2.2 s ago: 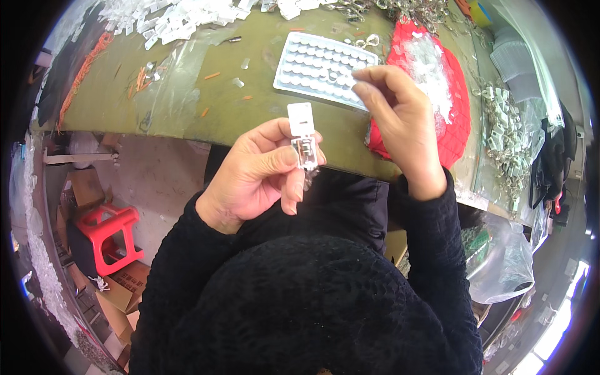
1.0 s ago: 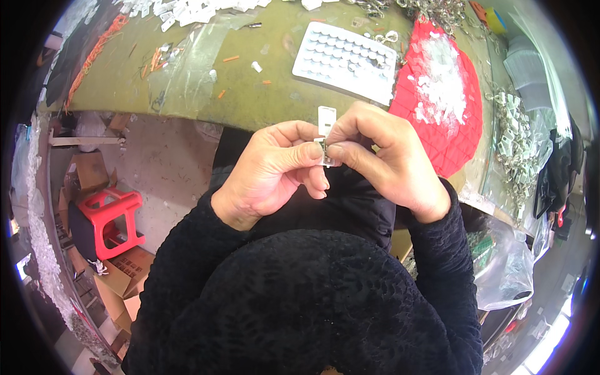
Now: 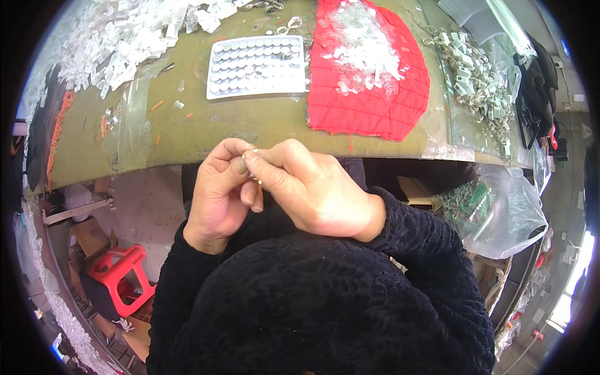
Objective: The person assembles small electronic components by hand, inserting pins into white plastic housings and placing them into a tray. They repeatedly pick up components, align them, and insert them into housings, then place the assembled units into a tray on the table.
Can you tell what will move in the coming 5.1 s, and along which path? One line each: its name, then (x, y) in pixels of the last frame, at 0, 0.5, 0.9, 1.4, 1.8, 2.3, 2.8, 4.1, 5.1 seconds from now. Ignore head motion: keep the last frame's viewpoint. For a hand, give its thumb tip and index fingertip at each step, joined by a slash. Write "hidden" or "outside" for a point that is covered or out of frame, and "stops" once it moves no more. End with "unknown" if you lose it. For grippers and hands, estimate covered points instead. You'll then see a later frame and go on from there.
white plastic housing with metal clasp: (253, 161) (259, 157) (254, 153) (275, 160) (288, 166) (282, 165) (281, 163) (287, 172) hidden
small clear plastic tab: hidden hidden hidden (409, 71) (302, 115) (291, 150) (291, 155) hidden hidden
left hand: (244, 156)/(255, 151) (261, 162)/(263, 143) (238, 152)/(257, 134) (256, 156)/(282, 144) (276, 160)/(296, 153) (265, 159)/(285, 148) (266, 156)/(285, 150) (288, 170)/(290, 166) (310, 24)/(308, 19)
right hand: (271, 190)/(253, 161) (281, 183)/(265, 149) (376, 103)/(374, 84) (408, 73)/(411, 72) (323, 118)/(312, 110) (299, 150)/(295, 141) (300, 160)/(296, 151) (303, 182)/(305, 169) (396, 90)/(409, 56)

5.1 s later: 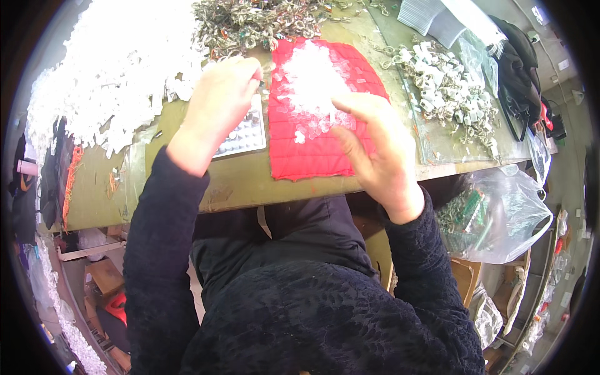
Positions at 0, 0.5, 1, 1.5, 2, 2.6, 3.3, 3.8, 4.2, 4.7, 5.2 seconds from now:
white hinged plastic housing: hidden hidden hidden hidden hidden (180, 180) (193, 205) (199, 199) (195, 210) (201, 201) (203, 198)
metal clasp with LED pins: hidden (269, 174) (250, 195) (245, 186) (240, 171) (185, 188) (204, 208) (208, 208) (211, 220) (250, 214) hidden
left hand: (261, 84)/(260, 78) (247, 190)/(253, 184) (247, 197)/(249, 193) (240, 183)/(245, 182) (146, 147)/(142, 140) (163, 192)/(157, 178) (185, 197)/(188, 200) (208, 210)/(211, 192) (207, 224)/(205, 205) (211, 206)/(205, 190) (204, 204)/(217, 193)
right hand: (336, 133)/(336, 100) (271, 190)/(261, 156) (264, 200)/(236, 179) (264, 190)/(237, 176) (256, 173)/(239, 166) (199, 188)/(195, 181) (212, 213)/(210, 205) (215, 209)/(214, 204) (218, 223)/(209, 216) (227, 209)/(230, 201) (228, 212)/(229, 212)

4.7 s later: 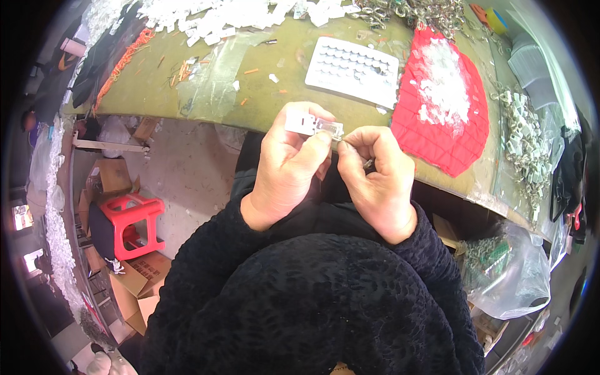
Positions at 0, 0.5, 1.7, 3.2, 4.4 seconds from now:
white hinged plastic housing: (314, 126) (319, 124) (299, 107) (312, 136) (328, 145)
metal clasp with LED pins: (366, 163) hidden (318, 149) (317, 173) (327, 175)
silver button battery: hidden hidden (342, 84) (329, 106) (322, 148)
left hand: (325, 136)/(325, 116) (320, 129)/(335, 126) (287, 117)/(311, 106) (296, 143)/(319, 137) (312, 148)/(326, 148)
right hand: (340, 148)/(351, 141) (342, 150)/(339, 151) (348, 91)/(352, 82) (329, 115)/(333, 105) (325, 154)/(333, 141)

